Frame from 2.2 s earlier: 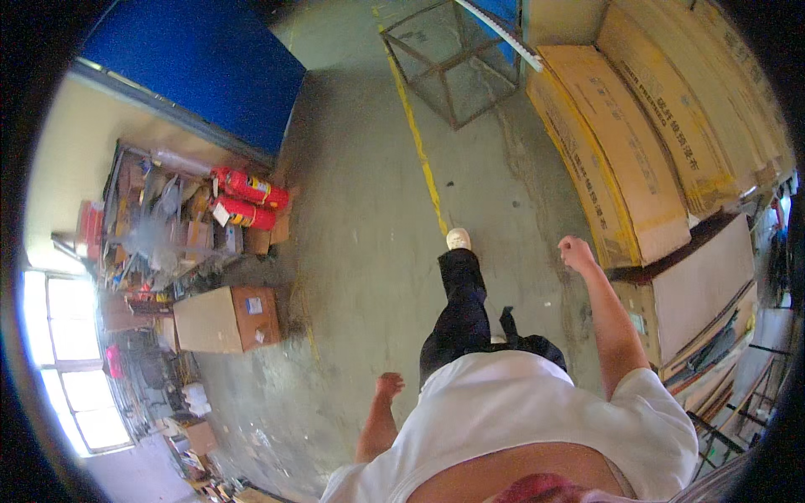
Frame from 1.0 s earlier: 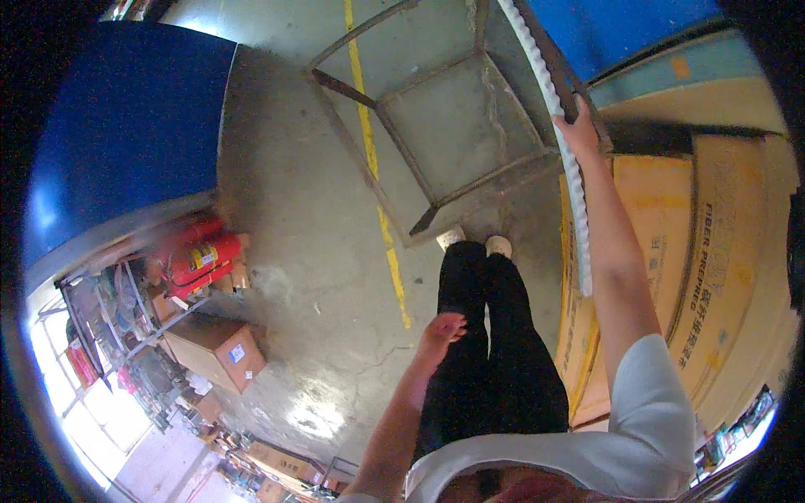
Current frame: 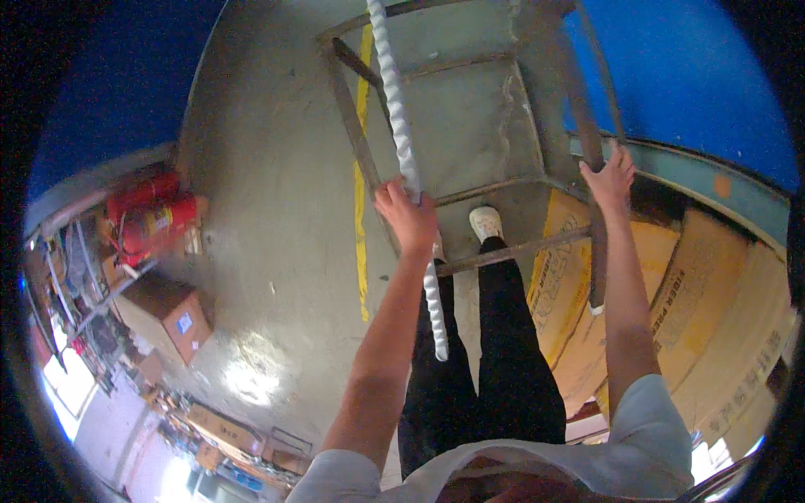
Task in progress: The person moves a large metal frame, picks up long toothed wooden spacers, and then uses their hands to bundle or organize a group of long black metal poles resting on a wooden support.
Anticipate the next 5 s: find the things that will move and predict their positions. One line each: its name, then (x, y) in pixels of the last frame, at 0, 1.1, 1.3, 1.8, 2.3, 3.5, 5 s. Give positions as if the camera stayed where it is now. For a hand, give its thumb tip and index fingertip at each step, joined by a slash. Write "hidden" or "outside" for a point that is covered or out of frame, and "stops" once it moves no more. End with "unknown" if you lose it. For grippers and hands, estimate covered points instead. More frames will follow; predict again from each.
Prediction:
metal frame stand with one white ridged rail: (478, 138) (376, 306) (285, 428) (194, 403) (251, 459) outside outside
left hand: (424, 198)/(400, 177) (355, 394)/(338, 393) (361, 463)/(348, 459) (346, 491)/(346, 488) (344, 498)/(356, 498) outside outside
right hand: (583, 166)/(617, 142) (602, 176)/(599, 128) (505, 212)/(484, 137) (114, 319)/(74, 253) (167, 425)/(141, 406) (268, 496)/(264, 497) outside

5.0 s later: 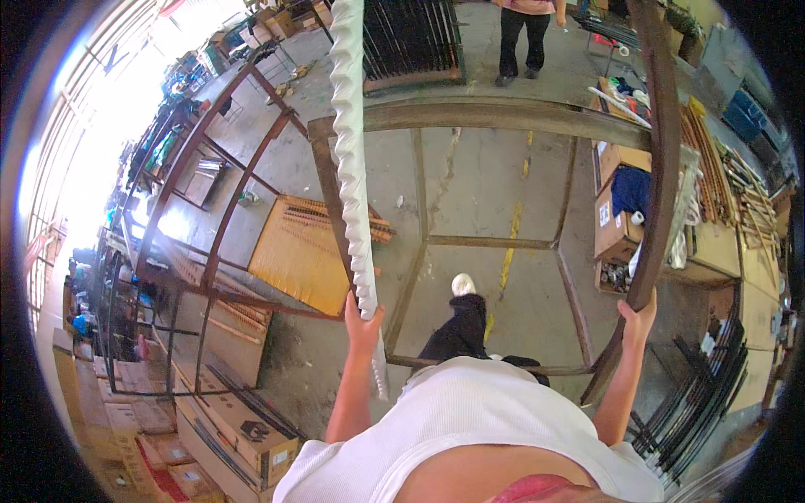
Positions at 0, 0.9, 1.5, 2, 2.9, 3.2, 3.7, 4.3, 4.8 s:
metal frame stand with one white ridged rail: (488, 226) (424, 103) (425, 82) (470, 70) (537, 41) (534, 24) (522, 6) outside outside
left hand: (379, 308)/(363, 288) (360, 129)/(347, 126) (356, 84)/(350, 83) (396, 51)/(393, 51) (481, 14)/(476, 13) (485, 1)/(479, 1) outside outside outside
right hand: (624, 301)/(642, 279) (503, 65)/(509, 58) (478, 43)/(488, 38) (506, 45)/(524, 44) (574, 30)/(586, 33) (571, 13)/(581, 15) outside outside outside

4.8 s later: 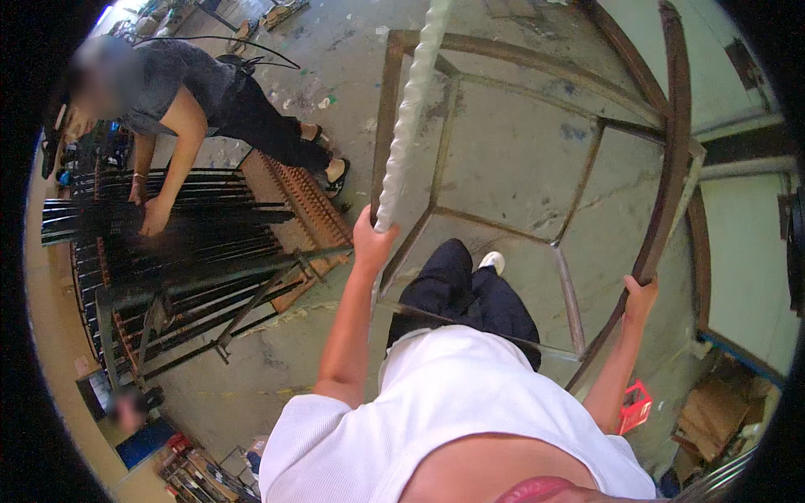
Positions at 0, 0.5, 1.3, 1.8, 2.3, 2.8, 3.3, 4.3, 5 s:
metal frame stand with one white ridged rail: (516, 189) (477, 107) (453, 78) (453, 79) (455, 89) stops
left hand: (397, 225)/(384, 210) (398, 126)/(391, 127) (392, 95)/(376, 86) (408, 106)/(397, 100) (409, 147)/(398, 140) (510, 225)/(505, 229) (524, 251)/(518, 252) (470, 342)/(472, 337) (468, 357)/(471, 352)
right hand: (628, 278)/(639, 268) (575, 104)/(579, 103) (532, 68)/(537, 48) (522, 81)/(530, 62) (558, 154)/(559, 139) (567, 209)/(561, 214) (577, 187)/(570, 193) (544, 213)/(538, 214) (511, 240)/(504, 236)

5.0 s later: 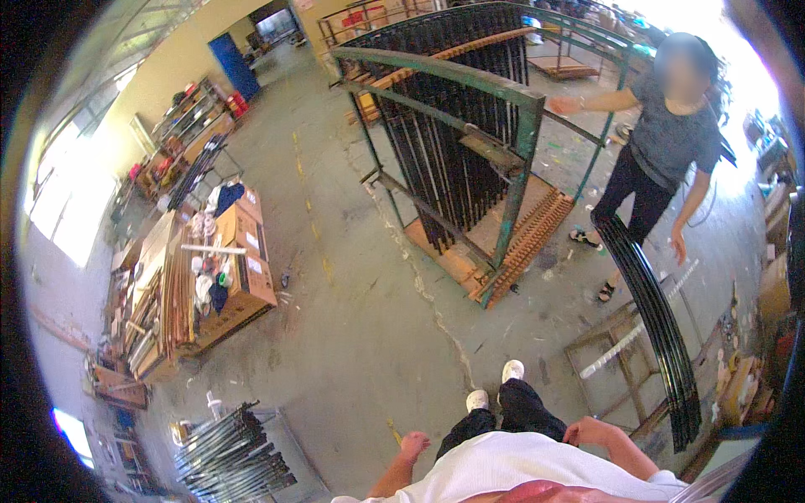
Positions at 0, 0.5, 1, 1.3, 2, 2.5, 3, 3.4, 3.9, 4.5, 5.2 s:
left hand: (423, 435)/(426, 437) (424, 412)/(425, 412) (443, 414)/(440, 415) (447, 443)/(449, 442) (466, 472)/(468, 471) (464, 477)/(474, 469) (439, 469)/(441, 471) (415, 454)/(416, 455) (424, 433)/(423, 435) (459, 414)/(458, 414) (452, 316)/(446, 314)
right hand: (567, 449)/(566, 443) (562, 392)/(562, 392) (567, 373)/(566, 372) (567, 363)/(568, 360) (524, 370)/(524, 366) (492, 363)/(494, 359) (527, 368)/(530, 366) (546, 403)/(547, 403) (556, 440)/(557, 440) (593, 388)/(592, 390) (605, 373)/(605, 375)

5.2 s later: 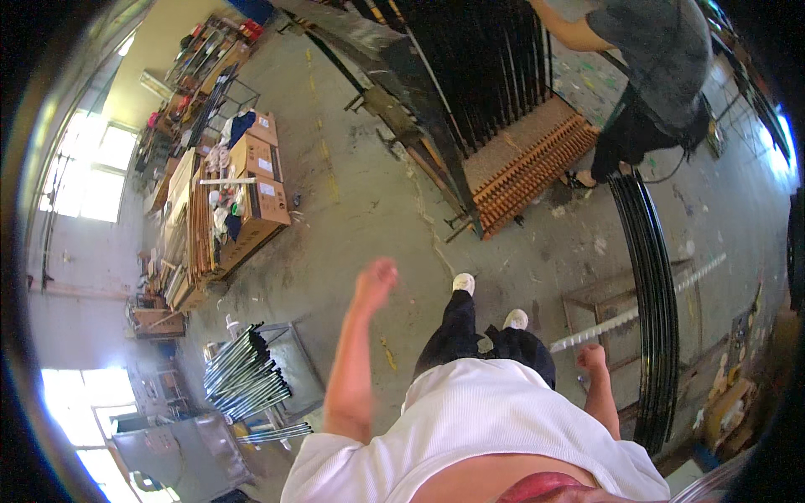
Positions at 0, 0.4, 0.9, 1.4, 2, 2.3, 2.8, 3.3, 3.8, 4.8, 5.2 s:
left hand: (394, 271)/(392, 267) (278, 19)/(287, 11) outside outside outside outside (297, 8)/(301, 4) (351, 308)/(352, 311) (323, 226)/(325, 228) (305, 157)/(314, 158) (297, 144)/(306, 141)
right hand: (582, 348)/(581, 350) (565, 311)/(562, 311) (532, 365)/(532, 366) (537, 326)/(537, 326) (557, 312)/(556, 313) (566, 306)/(564, 309) (546, 273)/(546, 276) (485, 286)/(489, 286) (415, 213)/(419, 214) (346, 158)/(351, 159) (347, 162)/(353, 165)

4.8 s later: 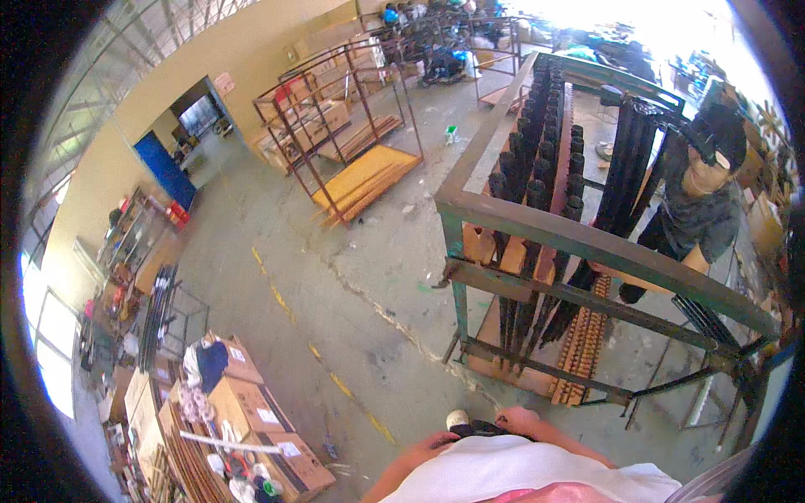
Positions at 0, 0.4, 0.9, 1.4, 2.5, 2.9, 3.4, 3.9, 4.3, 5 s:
left hand: (449, 446)/(453, 441) (425, 435)/(434, 425) (461, 429)/(472, 427) (439, 419)/(440, 411) (422, 447)/(419, 443) (465, 417)/(461, 417) (481, 394)/(477, 393) (487, 381)/(485, 381) (454, 321)/(454, 321) (406, 350)/(404, 349)
right hand: (500, 424)/(501, 421) (493, 425)/(497, 425) (488, 421)/(490, 418) (481, 433)/(482, 426) (509, 478)/(499, 460) (526, 443)/(526, 441) (549, 389)/(548, 387) (594, 424)/(579, 422) (683, 164)/(671, 162) (561, 207)/(576, 204)

